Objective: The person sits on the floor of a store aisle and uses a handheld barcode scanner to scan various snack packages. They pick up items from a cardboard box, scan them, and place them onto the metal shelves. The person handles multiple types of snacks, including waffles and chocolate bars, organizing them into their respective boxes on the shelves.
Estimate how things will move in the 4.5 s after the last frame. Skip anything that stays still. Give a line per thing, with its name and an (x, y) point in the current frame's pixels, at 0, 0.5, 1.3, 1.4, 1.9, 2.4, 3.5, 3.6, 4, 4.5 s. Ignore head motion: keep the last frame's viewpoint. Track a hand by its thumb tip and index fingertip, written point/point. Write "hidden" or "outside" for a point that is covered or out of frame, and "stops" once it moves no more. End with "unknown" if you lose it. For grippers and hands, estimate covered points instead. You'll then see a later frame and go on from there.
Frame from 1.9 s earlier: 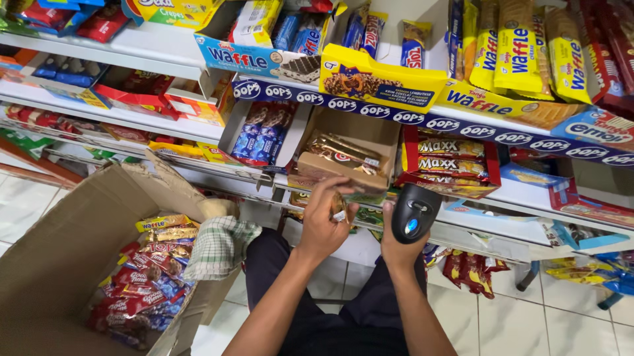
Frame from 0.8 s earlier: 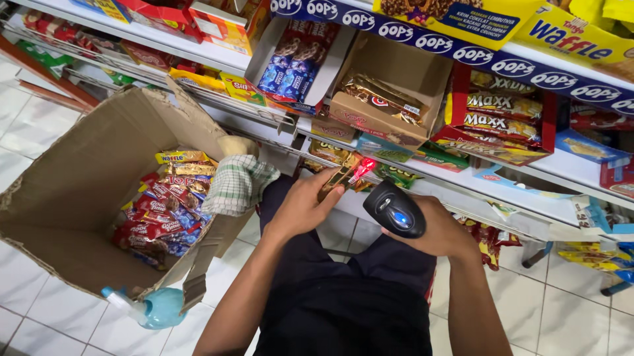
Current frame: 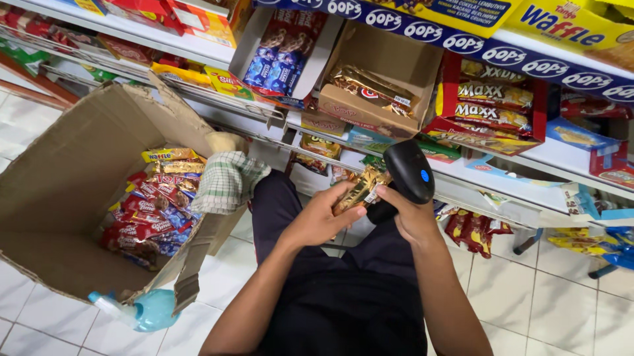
black barcode scanner: (409, 172) (392, 208) (461, 184) (473, 189) (522, 171) (441, 137) (405, 172) (378, 178) (246, 167) (160, 156)
gold-wrapped chocolate bars: (361, 191) (338, 181) (403, 185) (417, 178) (442, 144) (387, 123) (381, 84) stops
brown Top display box: (379, 81) (379, 81) (379, 81) (379, 81) (382, 110) (373, 113) (383, 89) (393, 97) stops
left hand: (365, 212)/(363, 194) (341, 195)/(339, 190) (380, 188)/(400, 167) (389, 186)/(408, 163) (369, 148)/(369, 139) (360, 159)/(358, 152) (372, 142)/(374, 123) (349, 151)/(348, 137) (204, 179)/(207, 175) (176, 175)/(164, 176)
right hand: (380, 191)/(391, 170) (384, 230)/(392, 214) (411, 193)/(429, 176) (423, 187)/(438, 178) (469, 164)/(503, 144) (410, 141)/(426, 134) (387, 174)/(403, 153) (363, 178)/(374, 157) (245, 177)/(235, 153) (165, 173)/(165, 158)

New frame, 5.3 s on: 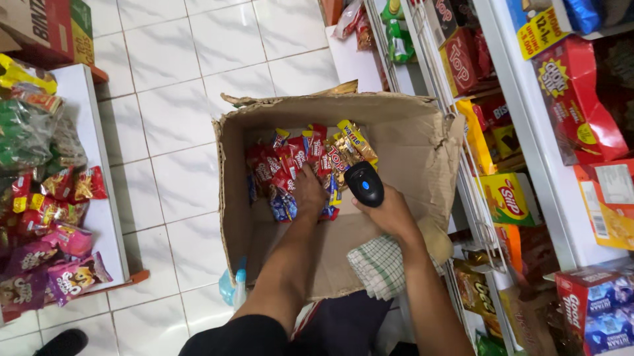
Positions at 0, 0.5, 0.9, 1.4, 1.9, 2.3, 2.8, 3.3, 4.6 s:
black barcode scanner: (365, 184) (360, 185) (362, 184) (394, 184) (452, 293) (448, 293) outside outside outside
red and blue Good Time pack: hidden hidden hidden (349, 170) (367, 256) (367, 271) (443, 302) (465, 335) outside
red and blue Good Time pack: hidden hidden hidden (353, 176) (371, 264) (370, 277) (474, 316) (490, 342) outside
green checkered cloth: (379, 265) (379, 265) (379, 265) (379, 265) (379, 265) (379, 265) (409, 345) outside outside
left hand: (327, 192)/(307, 168) (326, 182)/(313, 178) (330, 192)/(322, 189) (356, 176)/(354, 170) (372, 281)/(368, 246) (360, 284)/(371, 263) (413, 342)/(426, 320) outside/(460, 350) outside
right hand: (354, 202)/(364, 192) (351, 204)/(358, 195) (351, 202)/(359, 193) (373, 204)/(380, 198) (418, 294)/(439, 285) (416, 287)/(432, 282) outside/(426, 342) outside outside

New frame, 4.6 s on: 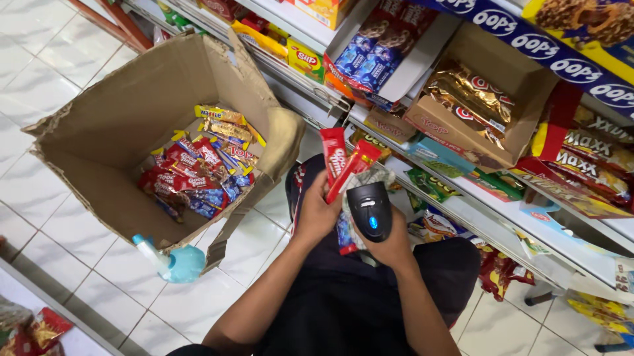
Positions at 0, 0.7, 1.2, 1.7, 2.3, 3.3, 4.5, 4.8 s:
black barcode scanner: (369, 210) (393, 193) (348, 185) (341, 170) (296, 152) (387, 216) (396, 204) (400, 204)
red and blue Good Time pack: (337, 173) (313, 190) (272, 191) (258, 189) (212, 190) (331, 190) (354, 203) (356, 210)
red and blue Good Time pack: (352, 178) (316, 185) (282, 189) (271, 186) (223, 183) (348, 202) (367, 212) (371, 212)
green checkered cloth: (369, 188) (352, 194) (307, 164) (294, 180) (263, 169) (261, 179) stops
left hand: (347, 191)/(344, 166) (306, 180)/(316, 174) (294, 203)/(291, 172) (282, 195)/(282, 175) (221, 175)/(229, 152) (350, 198)/(355, 196) (346, 190)/(373, 198) (351, 194)/(375, 196)
right hand: (353, 223)/(363, 209) (364, 209)/(374, 189) (325, 206)/(334, 165) (317, 180)/(339, 143) (277, 166)/(283, 160) (373, 235)/(381, 222) (373, 216)/(382, 208) (374, 214)/(382, 207)

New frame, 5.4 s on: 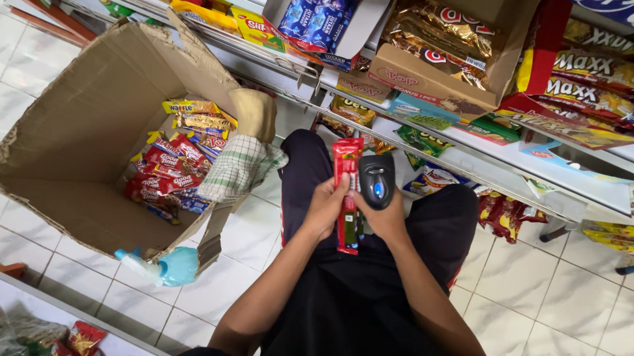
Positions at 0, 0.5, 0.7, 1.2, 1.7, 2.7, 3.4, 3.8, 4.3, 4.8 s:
black barcode scanner: (376, 180) (373, 195) (374, 199) (370, 193) (359, 174) (394, 108) (323, 147) (315, 152) (328, 152) (330, 159)
red and blue Good Time pack: (348, 196) (331, 186) (331, 188) (330, 187) (284, 139) (284, 131) (275, 137) (275, 129) (241, 116) (276, 112)
red and blue Good Time pack: (345, 196) (324, 183) (324, 185) (320, 184) (317, 144) (342, 109) (309, 74) (330, 61) stops
white Good Time display box: (322, 27) (322, 27) (322, 27) (322, 27) (322, 27) (322, 27) (304, 63) (309, 59) (320, 61) (322, 64)
left hand: (348, 175)/(360, 179) (336, 188)/(335, 161) (334, 190)/(334, 163) (321, 180)/(329, 161) (333, 161)/(290, 124) (297, 143)/(286, 131) (289, 149)/(278, 134) (284, 143)/(276, 128) (247, 123)/(262, 103) (297, 108)/(280, 65)
right hand: (352, 195)/(362, 182) (363, 217)/(370, 196) (365, 222)/(370, 202) (355, 214)/(365, 191) (329, 200)/(340, 172) (355, 123)/(365, 105) (334, 177)/(307, 108) (320, 164)/(310, 120) (333, 149)/(334, 127) (332, 156)/(333, 132)

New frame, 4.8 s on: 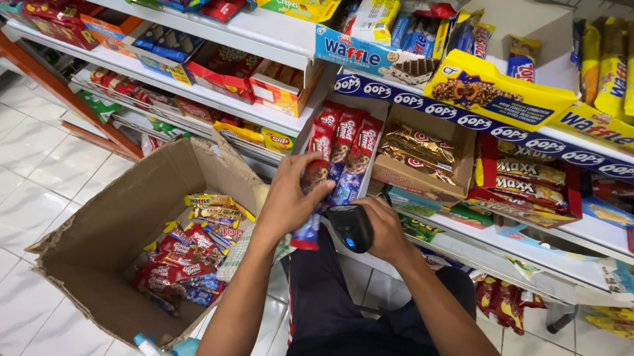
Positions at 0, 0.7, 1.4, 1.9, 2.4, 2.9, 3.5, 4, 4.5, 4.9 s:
black barcode scanner: (350, 227) (349, 231) (357, 220) (351, 208) (287, 219) (208, 220) (201, 228) (192, 229) stops
red and blue Good Time pack: (314, 188) (321, 155) (314, 129) stops
white Good Time display box: (339, 153) (341, 156) (341, 153) (348, 136) (391, 107) stops
green checkered cloth: (238, 257) (238, 257) (238, 257) (238, 257) (274, 239) (271, 246) stops
left hand: (329, 185)/(318, 155) (333, 184)/(328, 174) (319, 215)/(305, 190) (323, 176)/(318, 158) (273, 243)/(264, 236) (208, 221)/(201, 215) (203, 252)/(204, 260) (208, 250)/(188, 274) (211, 243)/(191, 249) (205, 241)/(187, 253)
right hand: (352, 225)/(353, 206) (349, 226)/(351, 209) (349, 218)/(358, 198) (341, 208)/(355, 181) (288, 229)/(281, 210) (221, 227)/(206, 212) (216, 229)/(205, 226) (203, 235)/(194, 228) stops

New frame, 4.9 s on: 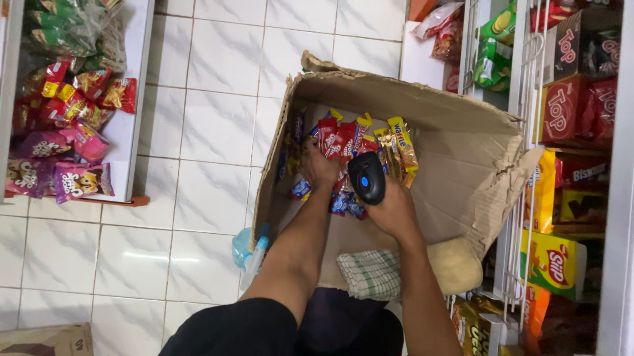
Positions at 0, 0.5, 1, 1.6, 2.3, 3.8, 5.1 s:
black barcode scanner: (367, 177) (394, 177) (467, 285) outside outside (449, 349) outside
bunch of red Good Time packs: (328, 143) (360, 126) (431, 202) outside (332, 336) (347, 340) outside
beige dusting cloth: (455, 265) (455, 265) (455, 265) (455, 265) (455, 265) (455, 265) outside
left hand: (338, 156)/(317, 141) (362, 133)/(348, 124) (429, 213)/(418, 187) (372, 322)/(400, 306) (342, 333)/(354, 325) (356, 345)/(367, 323) outside
right hand: (358, 194)/(366, 180) (378, 191)/(389, 182) (422, 275)/(452, 273) outside (400, 343)/(412, 339) (411, 343)/(425, 336) outside

